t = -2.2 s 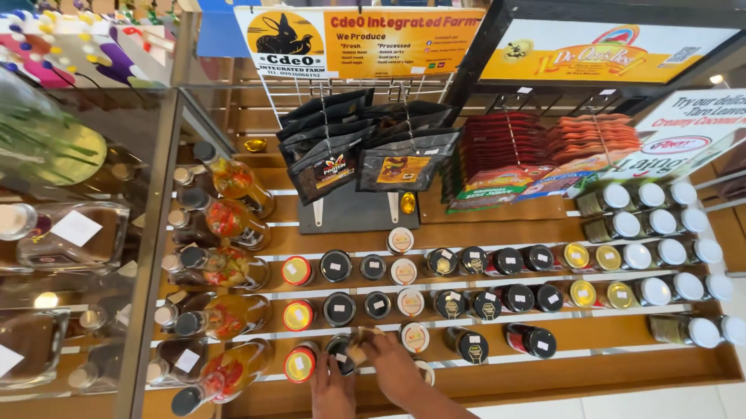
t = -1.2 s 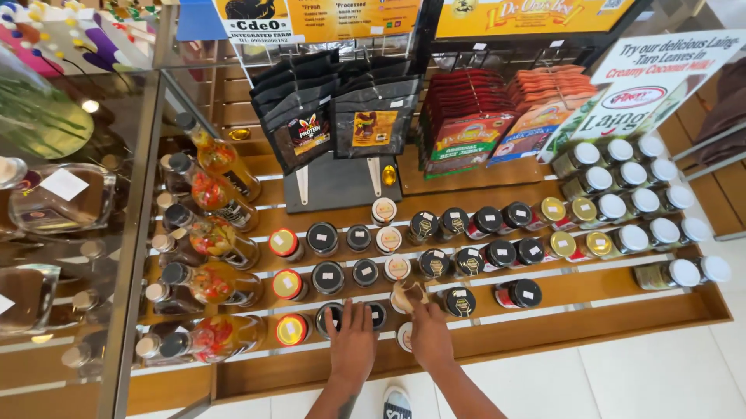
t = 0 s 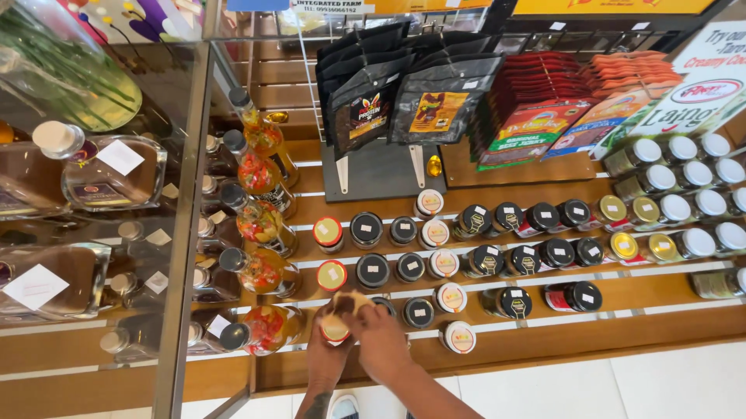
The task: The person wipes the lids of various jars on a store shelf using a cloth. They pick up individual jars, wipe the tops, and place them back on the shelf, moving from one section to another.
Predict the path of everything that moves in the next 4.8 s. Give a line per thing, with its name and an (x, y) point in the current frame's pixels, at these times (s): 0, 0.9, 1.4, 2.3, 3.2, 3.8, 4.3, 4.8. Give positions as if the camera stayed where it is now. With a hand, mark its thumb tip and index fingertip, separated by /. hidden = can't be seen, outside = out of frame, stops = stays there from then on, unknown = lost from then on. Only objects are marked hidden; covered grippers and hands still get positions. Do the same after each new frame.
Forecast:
tan cloth with brown spots: (345, 310) (373, 367) (362, 356) (267, 278) (382, 250) (367, 299) (357, 333) (289, 348)
jar with red-rimmed gold lid: (335, 332) (319, 320) (296, 308) (238, 277) (286, 275) (305, 293) (278, 286) (268, 270)
left hand: (354, 333)/(328, 306) (353, 358)/(338, 312) (347, 343)/(320, 285) (224, 365)/(252, 232) (316, 342)/(260, 239) (345, 365)/(293, 267) (326, 345)/(266, 252) (314, 319)/(250, 252)
right hand: (365, 341)/(345, 316) (391, 381)/(371, 354) (375, 317)/(352, 294) (294, 346)/(277, 292) (385, 249)/(362, 218) (349, 231)/(320, 227) (335, 292)/(320, 283) (263, 379)/(277, 305)

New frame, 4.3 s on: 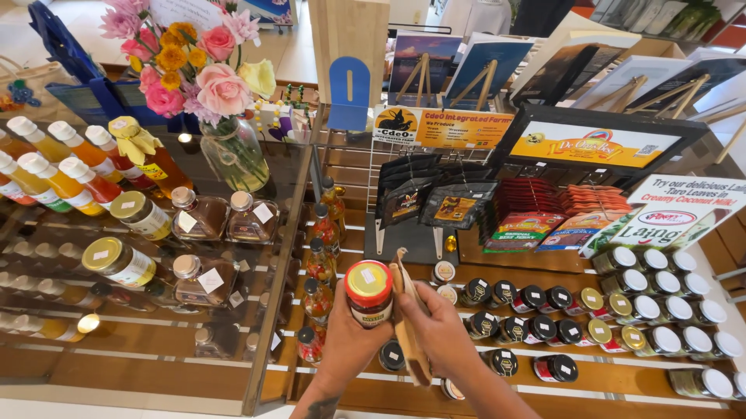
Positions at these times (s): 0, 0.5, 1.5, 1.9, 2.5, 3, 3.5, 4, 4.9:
tan cloth with brown spots: (408, 320) (395, 303) (387, 265) (370, 281) (361, 315) (354, 325) (351, 327) (358, 319) (430, 335)
jar with red-rimmed gold lid: (369, 294) (364, 286) (380, 312) (375, 325) (368, 351) (360, 362) (359, 365) (353, 347) (363, 344)
left hand: (398, 316)/(374, 273) (393, 306)/(366, 273) (394, 329)/(375, 285) (384, 339)/(365, 300) (353, 375)/(337, 354) (345, 371)/(353, 369) (344, 373)/(351, 370) (343, 377)/(350, 377) (371, 315)/(355, 292)
right hand: (401, 297)/(391, 295) (387, 311)/(391, 288) (397, 335)/(363, 277) (380, 340)/(357, 292) (366, 356)/(355, 321) (355, 363)/(345, 332) (351, 361)/(342, 332) (352, 361)/(341, 322) (427, 329)/(438, 309)

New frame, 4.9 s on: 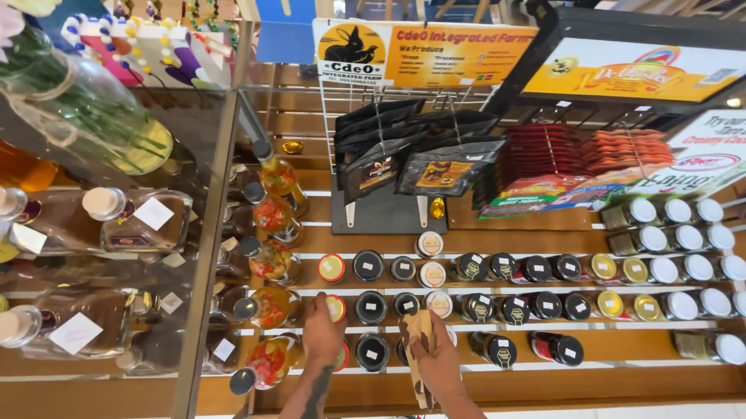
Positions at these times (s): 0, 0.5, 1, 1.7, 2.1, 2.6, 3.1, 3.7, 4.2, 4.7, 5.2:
tan cloth with brown spots: (417, 347) (365, 321) (391, 347) (347, 359) (364, 303) (361, 311) (347, 320) (338, 312) (326, 310) (322, 307) (368, 302)
jar with red-rimmed gold lid: (333, 308) (334, 311) (361, 321) (344, 350) (345, 336) (346, 325) (342, 321) (333, 319) (322, 316) stops
left hand: (344, 320)/(322, 293) (354, 325)/(337, 289) (382, 346)/(357, 300) (387, 364)/(367, 315) (375, 363)/(355, 310) (371, 346)/(346, 292) (369, 347)/(319, 265) (329, 372)/(307, 336) (325, 382)/(310, 346) (321, 382)/(306, 346) (325, 367)/(314, 337)
right hand: (413, 340)/(427, 311) (367, 338)/(361, 307) (397, 295)/(372, 303) (385, 373)/(351, 369) (375, 316)/(354, 297) (361, 379)/(341, 299) (351, 363)/(341, 293) (336, 340)/(336, 293) (325, 334)/(323, 293) (323, 334)/(321, 290) (361, 305)/(365, 262)

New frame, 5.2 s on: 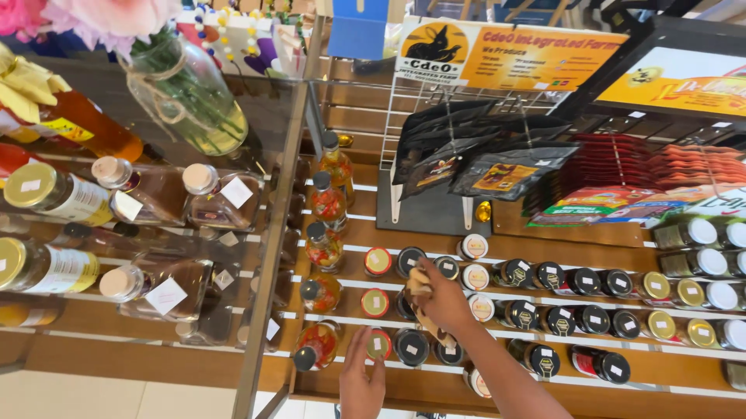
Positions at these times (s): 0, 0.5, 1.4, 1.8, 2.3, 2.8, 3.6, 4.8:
tan cloth with brown spots: (423, 298) (432, 286) (417, 277) (496, 334) (492, 369) (454, 385) (497, 303) (411, 259)
jar with red-rimmed gold lid: (378, 262) (387, 259) (393, 263) (461, 298) (453, 327) (419, 356) (438, 307) (402, 269)
left hand: (377, 356)/(368, 326) (403, 270)/(376, 245) (419, 280)/(405, 244) (477, 322)/(453, 263) (489, 362)/(475, 301) (484, 379)/(462, 307) (480, 341)/(433, 267) (415, 368)/(377, 321)
right hand: (416, 300)/(422, 258) (439, 277)/(439, 262) (435, 294)/(430, 261) (508, 272)/(460, 277) (482, 297)/(447, 296) (483, 391)/(469, 370) (499, 324)/(480, 273) (422, 286)/(402, 240)

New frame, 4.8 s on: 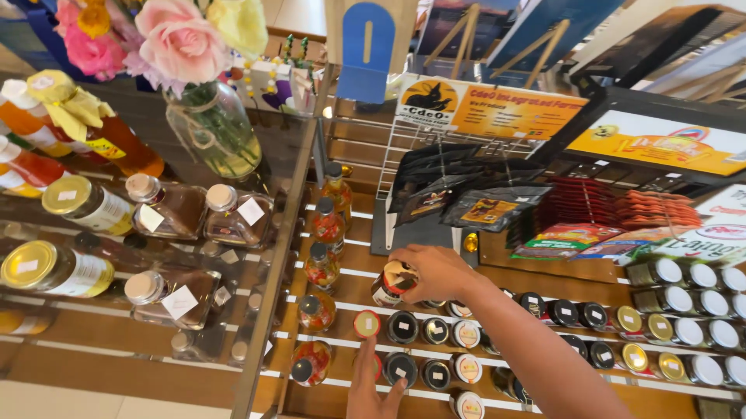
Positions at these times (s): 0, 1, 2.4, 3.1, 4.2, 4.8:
tan cloth with brown spots: (400, 277) (361, 283) (387, 346) (440, 320) (458, 318) (418, 288)
jar with red-rimmed gold lid: (392, 286) (365, 290) (371, 285) stops
left hand: (402, 382)/(367, 337) (377, 380)/(359, 349) (378, 376)/(359, 349) (378, 380)/(353, 350) (425, 374)/(419, 345) (426, 361)/(415, 331)
right hand: (408, 301)/(392, 261) (369, 298)/(361, 270) (393, 356)/(387, 319) (439, 330)/(440, 317) (470, 341)/(463, 311) (429, 303)/(421, 284)

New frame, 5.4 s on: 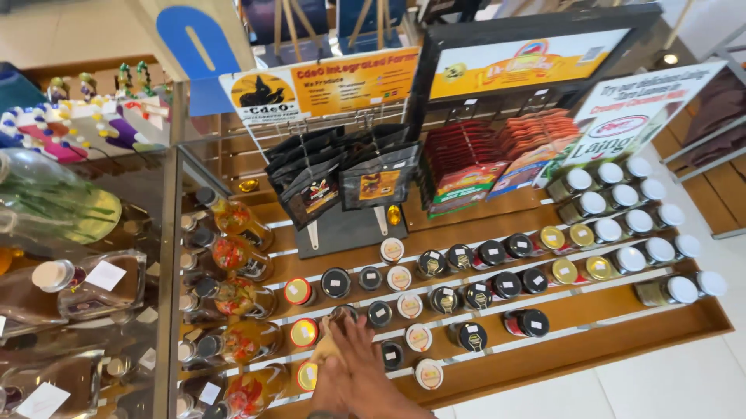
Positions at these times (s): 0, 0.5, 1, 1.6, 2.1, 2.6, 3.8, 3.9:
tan cloth with brown spots: (331, 338) (402, 326) (383, 320) (368, 294) (389, 264) (410, 323) (458, 330) (472, 319)
left hand: (326, 337)/(344, 309) (404, 378)/(381, 338) (400, 373)/(376, 347) (401, 371)/(376, 348) (400, 379)/(362, 351) (401, 377)/(385, 342) (436, 292)/(439, 307) (435, 293)/(438, 312)
right hand: (334, 362)/(340, 325) (414, 345)/(406, 321) (404, 353)/(384, 324) (388, 316)/(369, 294) (395, 284)/(387, 267) (418, 343)/(412, 328) (490, 352)/(463, 333) (499, 346)/(473, 325)

